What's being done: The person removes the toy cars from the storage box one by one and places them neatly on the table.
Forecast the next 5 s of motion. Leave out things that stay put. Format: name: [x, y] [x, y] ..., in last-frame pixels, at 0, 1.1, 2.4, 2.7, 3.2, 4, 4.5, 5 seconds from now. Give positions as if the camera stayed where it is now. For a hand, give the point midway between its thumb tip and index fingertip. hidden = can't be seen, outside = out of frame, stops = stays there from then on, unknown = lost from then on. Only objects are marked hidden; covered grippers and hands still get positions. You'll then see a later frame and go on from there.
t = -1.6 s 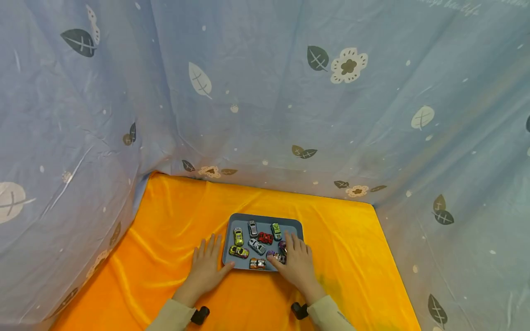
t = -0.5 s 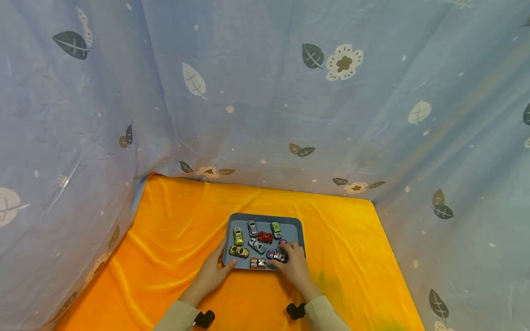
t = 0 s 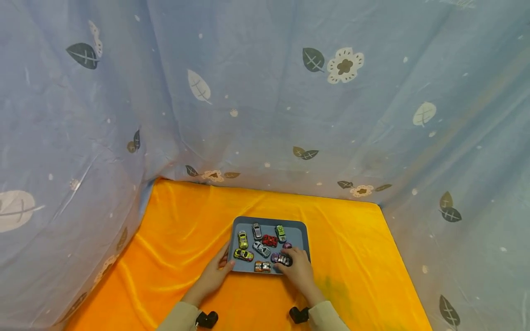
purple and white toy car: [281, 259] [280, 258] [338, 235] [337, 236] [335, 236] stops
right hand: [277, 260] [278, 258] [340, 236] [337, 237] [337, 238] [342, 234] [334, 236] [295, 246]

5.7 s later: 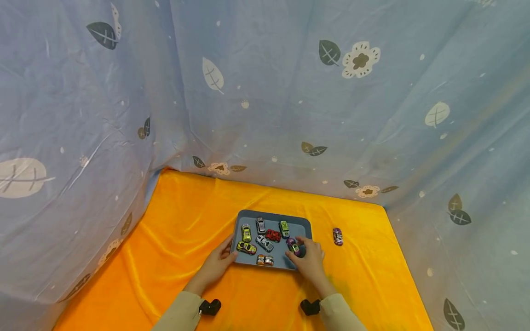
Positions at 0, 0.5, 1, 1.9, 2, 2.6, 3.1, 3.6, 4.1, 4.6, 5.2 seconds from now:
purple and green toy car: [293, 246] [292, 247] [292, 248] [294, 243] [297, 242] [330, 238] [353, 237] [347, 236] stops
right hand: [292, 247] [292, 247] [291, 250] [293, 245] [296, 242] [331, 238] [355, 238] [353, 236] [352, 235] [353, 237] [337, 231]

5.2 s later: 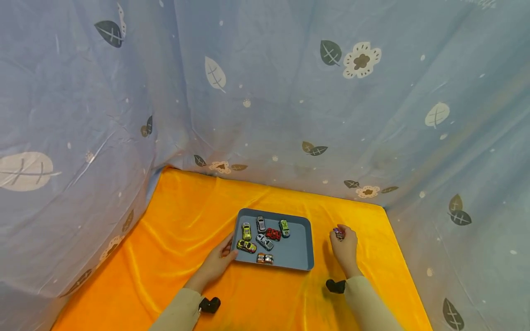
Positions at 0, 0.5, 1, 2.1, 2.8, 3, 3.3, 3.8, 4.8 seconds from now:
green toy car: [284, 228] [284, 228] [284, 228] [284, 228] [283, 229] [283, 230] [287, 226] [322, 222] [357, 236]
right hand: [337, 230] [307, 222] [294, 223] [287, 231] [285, 236] [287, 238] [291, 233] [330, 224] [364, 242]

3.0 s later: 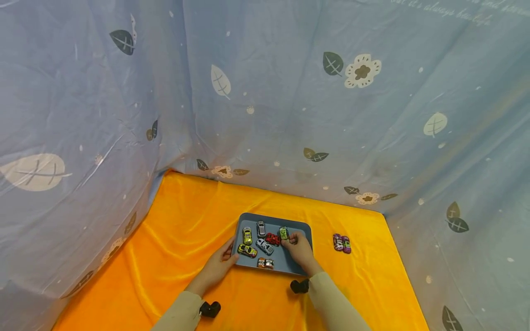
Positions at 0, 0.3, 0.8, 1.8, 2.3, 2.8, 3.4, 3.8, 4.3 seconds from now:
green toy car: [284, 234] [287, 231] [323, 227] [357, 241] stops
right hand: [287, 242] [291, 237] [330, 229] [364, 247] [360, 252] [360, 253] [340, 233] [311, 233] [284, 243]

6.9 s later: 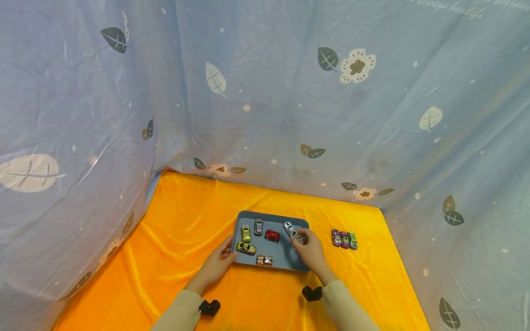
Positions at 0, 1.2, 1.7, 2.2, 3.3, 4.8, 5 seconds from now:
white and blue toy car: [291, 230] [350, 235] [366, 240] [361, 239] stops
right hand: [294, 238] [354, 242] [371, 247] [367, 247] [366, 245] [285, 232] [279, 233]

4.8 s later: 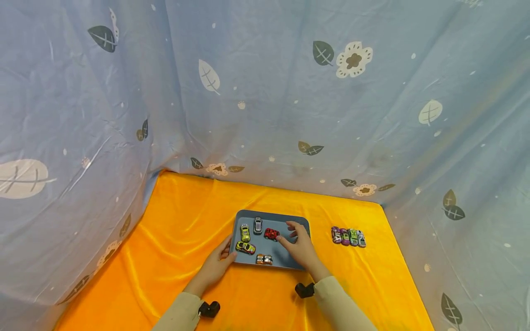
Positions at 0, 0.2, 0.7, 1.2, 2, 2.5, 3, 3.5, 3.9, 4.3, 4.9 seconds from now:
silver toy car: [258, 225] [258, 225] [258, 225] [257, 224] [257, 224] [258, 223] [261, 220] [280, 212] [297, 217] [314, 224] [328, 233]
right hand: [284, 231] [278, 231] [265, 224] [264, 224] [261, 227] [261, 229] [264, 226] [282, 219] [299, 223] [316, 230] [331, 240]

